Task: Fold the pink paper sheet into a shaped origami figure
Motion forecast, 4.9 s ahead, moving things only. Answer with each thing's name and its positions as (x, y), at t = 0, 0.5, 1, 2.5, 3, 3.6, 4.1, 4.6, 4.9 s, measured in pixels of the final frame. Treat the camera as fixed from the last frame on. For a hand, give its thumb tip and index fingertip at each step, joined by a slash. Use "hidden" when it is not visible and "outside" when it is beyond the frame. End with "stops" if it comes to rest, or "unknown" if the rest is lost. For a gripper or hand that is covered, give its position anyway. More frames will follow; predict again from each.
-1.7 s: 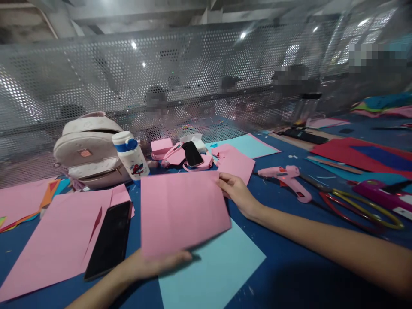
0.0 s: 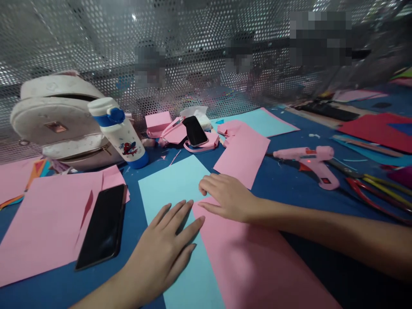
creased pink paper sheet: (254, 257) (260, 279) (248, 268) (196, 195) (198, 187) (199, 195) (201, 198) stops
left hand: (189, 242)/(206, 218) (187, 240)/(207, 224) (205, 195)/(198, 183) (170, 187)/(171, 196) (171, 189)/(160, 208) (172, 195)/(162, 213) (176, 195)/(166, 213) (175, 193)/(166, 210) (176, 191)/(165, 211)
right hand: (198, 204)/(203, 195) (218, 219)/(218, 198) (217, 202)/(215, 200) (220, 159)/(217, 154) (217, 167)/(217, 178) (221, 165)/(221, 169) (221, 160)/(225, 166) (224, 156)/(232, 163) (227, 150)/(235, 163)

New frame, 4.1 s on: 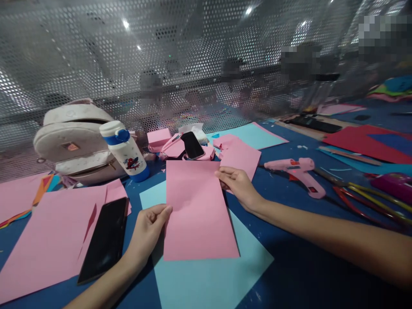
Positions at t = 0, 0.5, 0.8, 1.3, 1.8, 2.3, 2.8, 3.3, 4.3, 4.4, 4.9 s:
creased pink paper sheet: (196, 208) (198, 207) (198, 210) (199, 208) (201, 207) (195, 197) (186, 192) (183, 189) (179, 185) stops
left hand: (174, 206)/(165, 224) (173, 204)/(165, 221) (174, 202)/(164, 221) (175, 201)/(167, 222) (176, 203)/(174, 224) (170, 196)/(167, 214) (164, 194)/(162, 210) (161, 192)/(158, 209) (159, 191)/(162, 203) (158, 191)/(161, 203) (159, 191)/(163, 197)
right hand: (213, 172)/(218, 177) (216, 169)/(224, 175) (218, 164)/(227, 175) (217, 162)/(221, 169) (221, 159)/(229, 173) (209, 173)/(222, 187) (204, 186)/(223, 194) (202, 195)/(225, 199) (203, 197)/(217, 199) (202, 192)/(217, 202) (204, 196)/(222, 206)

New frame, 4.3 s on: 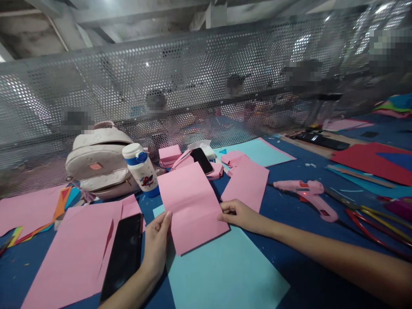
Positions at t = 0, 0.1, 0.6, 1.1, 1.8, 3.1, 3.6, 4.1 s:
creased pink paper sheet: (192, 206) (192, 205) (193, 208) (194, 210) (194, 211) (206, 220) (209, 223) (210, 225)
left hand: (174, 213)/(176, 224) (174, 212)/(175, 223) (174, 212)/(177, 217) (174, 213)/(178, 214) (173, 213)/(178, 214) (184, 219)/(180, 236) (188, 220)/(183, 238) (188, 222)/(185, 238)
right hand: (216, 220)/(228, 221) (215, 215)/(229, 224) (216, 219)/(234, 229) (218, 227)/(231, 230) (223, 239)/(229, 240) (223, 205)/(237, 229) (224, 202)/(239, 213) (226, 195)/(231, 211)

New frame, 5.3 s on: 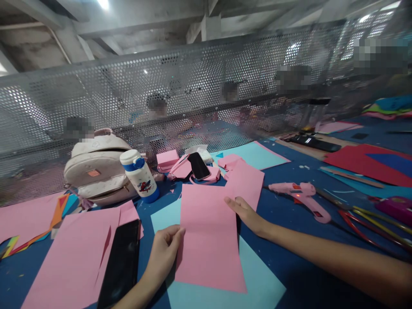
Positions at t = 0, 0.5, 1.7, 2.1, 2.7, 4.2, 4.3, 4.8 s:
creased pink paper sheet: (209, 234) (209, 234) (209, 235) (212, 235) (212, 235) (206, 240) (201, 240) (196, 233)
right hand: (225, 196)/(236, 208) (225, 195)/(235, 208) (224, 197)/(235, 210) (227, 195)/(237, 211) (232, 188)/(233, 207) (226, 202)/(224, 203) (225, 205)/(223, 205) (224, 206)/(224, 205)

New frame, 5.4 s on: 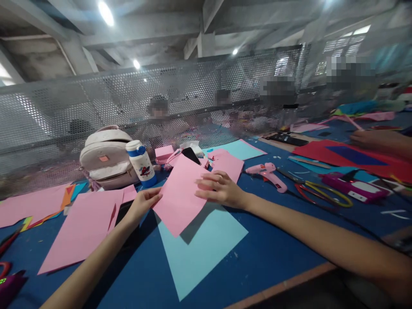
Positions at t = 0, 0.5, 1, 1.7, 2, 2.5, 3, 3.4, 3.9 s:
creased pink paper sheet: (182, 193) (192, 199) (186, 197) (185, 204) stops
left hand: (166, 193)/(169, 188) (182, 211)/(185, 198) (175, 215)/(183, 210) (177, 225)/(179, 229) (175, 214)/(176, 221) (171, 209)/(173, 219) (171, 215)/(166, 226) (172, 215)/(163, 222) (170, 215)/(162, 225)
right hand: (205, 198)/(197, 194) (203, 206)/(206, 204) (205, 201)/(203, 199) (205, 209)/(209, 212) (203, 208)/(208, 211) (201, 203)/(210, 205) (201, 204)/(208, 210) stops

